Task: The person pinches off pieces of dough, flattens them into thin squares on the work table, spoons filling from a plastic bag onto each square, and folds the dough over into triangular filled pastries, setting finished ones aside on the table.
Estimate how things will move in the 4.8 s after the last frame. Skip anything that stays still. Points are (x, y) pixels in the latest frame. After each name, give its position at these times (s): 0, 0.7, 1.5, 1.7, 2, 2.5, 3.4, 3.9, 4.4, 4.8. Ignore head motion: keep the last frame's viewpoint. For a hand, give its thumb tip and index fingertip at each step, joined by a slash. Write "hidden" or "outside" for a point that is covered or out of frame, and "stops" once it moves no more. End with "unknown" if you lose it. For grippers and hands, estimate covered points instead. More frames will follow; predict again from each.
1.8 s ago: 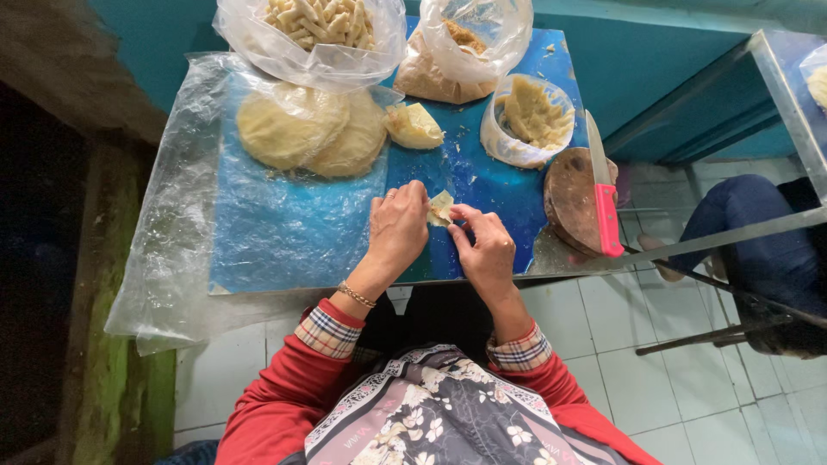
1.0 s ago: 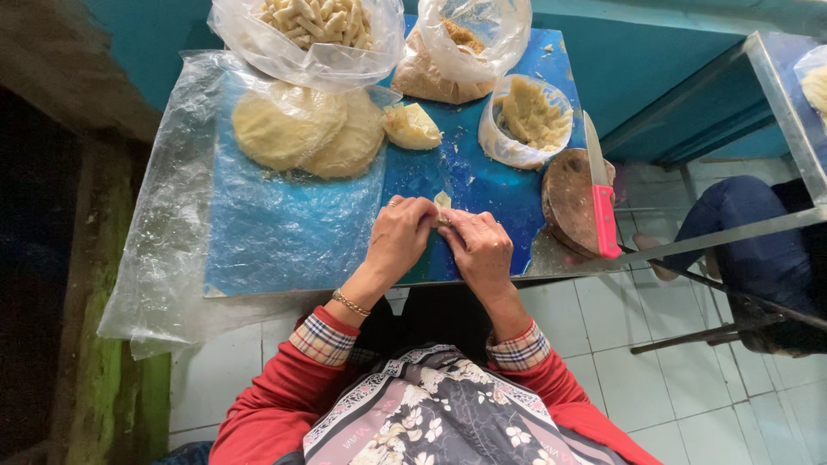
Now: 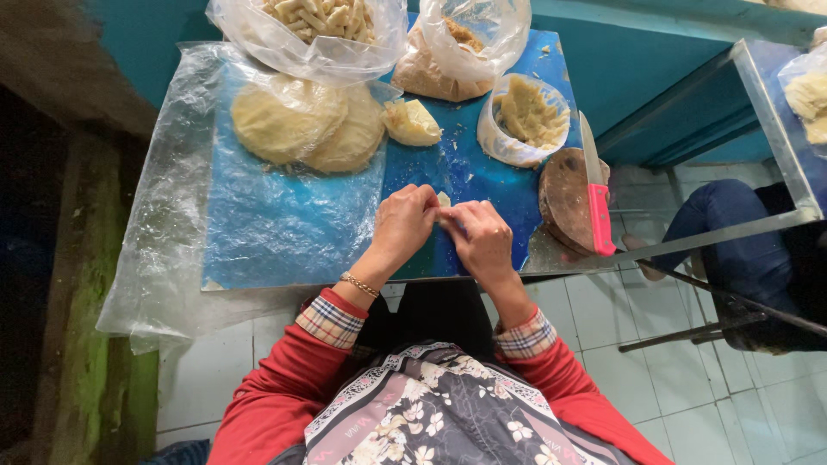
small filled pastry wrapper: (442, 208) (442, 203) (445, 199) (442, 198) (443, 192) (433, 150) hidden hidden hidden hidden
torn thin pastry wrapper: hidden hidden hidden hidden hidden hidden (429, 93) (456, 187) (447, 186) (452, 204)
left hand: (437, 209)/(431, 206) (439, 200)/(438, 199) (433, 196)/(434, 198) (438, 202)/(434, 197) (437, 196)/(435, 193) (399, 167)/(403, 155) (405, 175)/(411, 171) (430, 181)/(430, 157) (424, 181)/(430, 178) (419, 228)/(415, 220)
right hand: (445, 221)/(446, 214) (443, 207)/(445, 200) (452, 202)/(450, 189) (444, 206)/(444, 199) (452, 198)/(443, 182) (433, 156)/(433, 133) (443, 86)/(441, 89) (462, 164)/(451, 166) (465, 189)/(459, 172) (464, 176)/(457, 168)

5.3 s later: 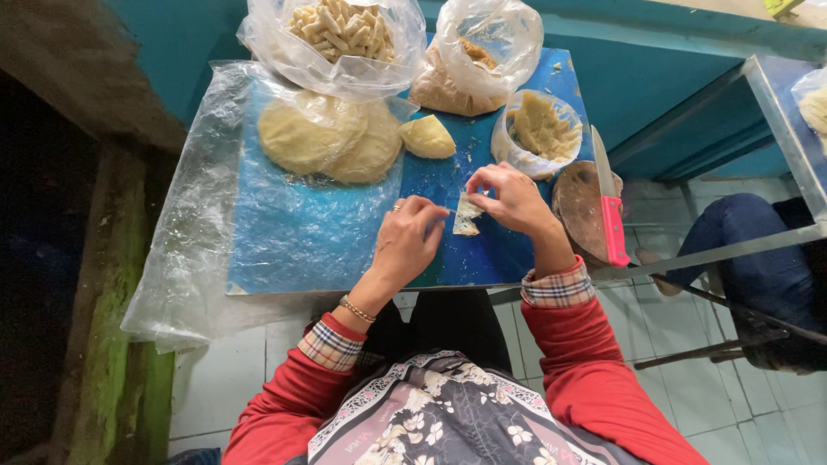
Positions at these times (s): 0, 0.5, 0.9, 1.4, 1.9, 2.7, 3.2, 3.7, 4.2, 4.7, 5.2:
torn thin pastry wrapper: (467, 214) (464, 218) (471, 236) (454, 225) stops
triangular pastry wrapper: hidden hidden hidden hidden (429, 129) (452, 171) (443, 194) stops
left hand: (440, 225)/(444, 217) (451, 219)/(448, 193) (455, 232)/(454, 223) (431, 226)/(425, 229) (428, 224)/(426, 223) (416, 190)/(420, 182) (422, 220)/(434, 205) stops
right hand: (468, 199)/(471, 192) (471, 201)/(471, 192) (472, 221)/(476, 209) (463, 193)/(459, 184) (430, 130)/(435, 127) (470, 173)/(457, 164) (521, 162)/(534, 144) (529, 165)/(534, 160) (524, 163)/(532, 149) (472, 199)/(437, 183) (454, 190)/(444, 162)

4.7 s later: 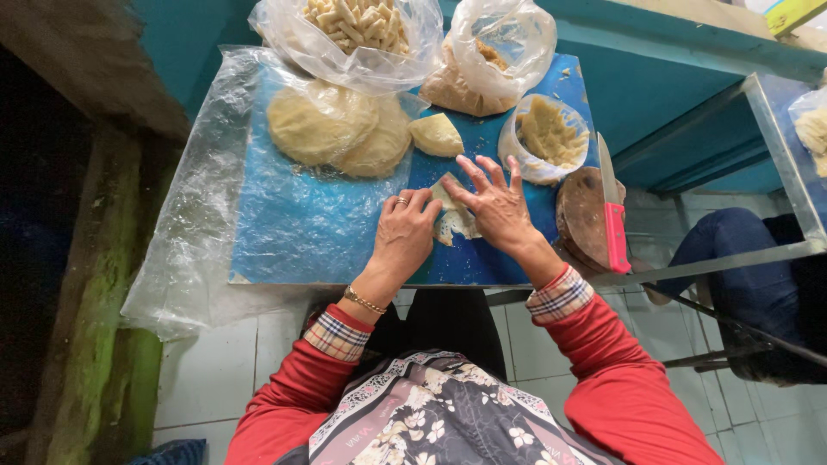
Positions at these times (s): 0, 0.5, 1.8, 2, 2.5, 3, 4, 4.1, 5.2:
torn thin pastry wrapper: (457, 225) (457, 225) (457, 229) (453, 227) (522, 205) (534, 200) stops
small plastic spoon: hidden hidden hidden hidden hidden (493, 65) (520, 57) (525, 75) (483, 181)
left hand: (427, 222)/(437, 204) (426, 221)/(437, 204) (433, 232)/(432, 231) (432, 233)/(432, 230) (433, 216)/(440, 206) (426, 229)/(441, 210) (428, 225)/(441, 208) (428, 221)/(440, 206) (439, 210)/(457, 195)
right hand: (478, 200)/(443, 181) (460, 189)/(452, 161) (469, 227)/(474, 223) (469, 226)/(470, 221) (533, 195)/(541, 183) (499, 68)/(508, 71) (539, 56)/(532, 67) (541, 75)/(534, 84) (506, 180)/(503, 174)

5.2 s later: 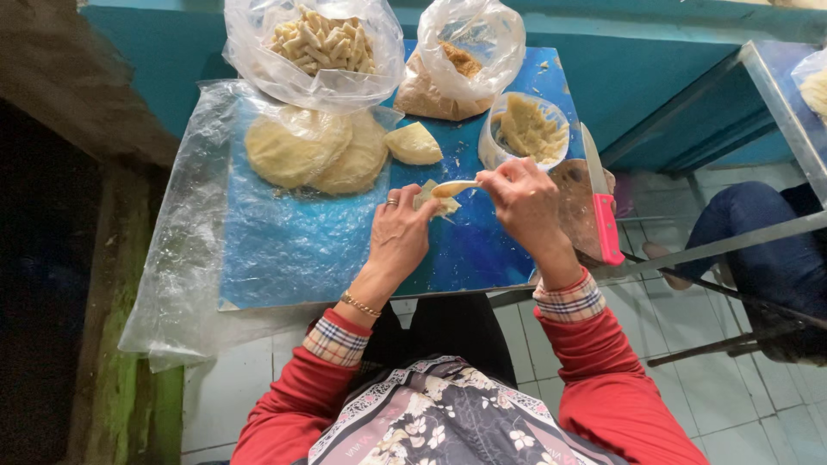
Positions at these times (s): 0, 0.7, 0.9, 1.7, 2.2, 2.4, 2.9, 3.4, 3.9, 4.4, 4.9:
triangular pastry wrapper: (438, 200) (438, 200) (438, 200) (434, 199) (434, 198) (432, 194) (436, 224) (435, 223) (437, 229) stops
small plastic spoon: (460, 186) (466, 58) hidden hidden hidden hidden hidden hidden hidden hidden hidden
left hand: (422, 219)/(438, 202) (401, 215)/(405, 208) (406, 208)/(401, 206) (419, 201)/(413, 200) (429, 212)/(427, 211) (424, 202)/(424, 203) (426, 226)/(427, 227) (427, 230)/(426, 230) (432, 231)/(424, 232) (429, 232)/(428, 235) (429, 229)/(428, 229)
right hand: (483, 183)/(479, 177) (474, 72)/(467, 61) (475, 103)/(472, 91) (452, 203)/(460, 200) (437, 220)/(438, 199) (434, 209)/(432, 200) (437, 233)/(443, 230) (437, 237)/(436, 228) (438, 244)/(440, 238) (438, 239)/(446, 228) (442, 237)/(441, 223)

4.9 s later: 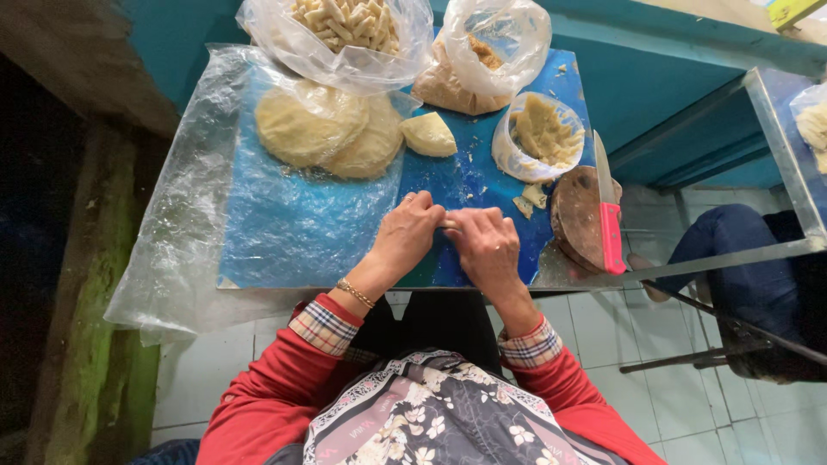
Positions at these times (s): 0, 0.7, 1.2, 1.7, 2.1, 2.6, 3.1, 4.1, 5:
triangular pastry wrapper: (447, 223) (420, 32) hidden hidden hidden hidden hidden hidden hidden
triangular pastry wrapper: hidden hidden hidden (428, 125) (456, 105) (452, 224) (459, 198) (448, 211) (448, 211)
triangular pastry wrapper: hidden hidden hidden (425, 128) (455, 108) (445, 232) (417, 223) (456, 254) (448, 256)
left hand: (436, 222)/(435, 222) (424, 213)/(431, 203) (426, 218)/(433, 209) (419, 178)/(424, 159) (422, 160)/(428, 136) (437, 215)/(427, 212) (407, 202)/(407, 199) (440, 244)/(434, 221) (441, 233)/(442, 221)
right hand: (450, 231)/(451, 218) (432, 34)/(427, 20) (431, 148)/(438, 136) (431, 130)/(433, 125) (471, 103)/(468, 105) (453, 211)/(454, 207) (472, 193)/(471, 183) (467, 247)/(466, 235) (532, 202)/(532, 198)

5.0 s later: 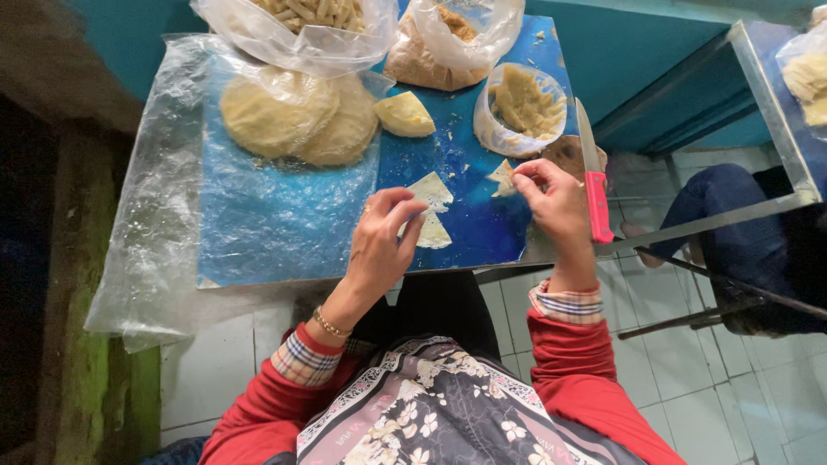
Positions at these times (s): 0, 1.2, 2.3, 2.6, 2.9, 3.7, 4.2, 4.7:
torn thin pastry wrapper: (503, 178) (401, 183) (461, 202) (446, 218) (397, 207) (389, 206) (392, 207) (463, 220)
left hand: (422, 216)/(423, 203) (388, 175)/(390, 174) (455, 188)/(452, 182) (453, 223)/(443, 214) (404, 199)/(399, 198) (394, 198)/(389, 198) (400, 200)/(393, 197) (464, 214)/(459, 204)
right hand: (515, 177)/(515, 173) (443, 184)/(440, 182) (469, 189)/(465, 182) (457, 214)/(456, 208) (459, 199)/(454, 194) (439, 226)/(434, 219) (435, 223)/(433, 218) (472, 207)/(471, 191)

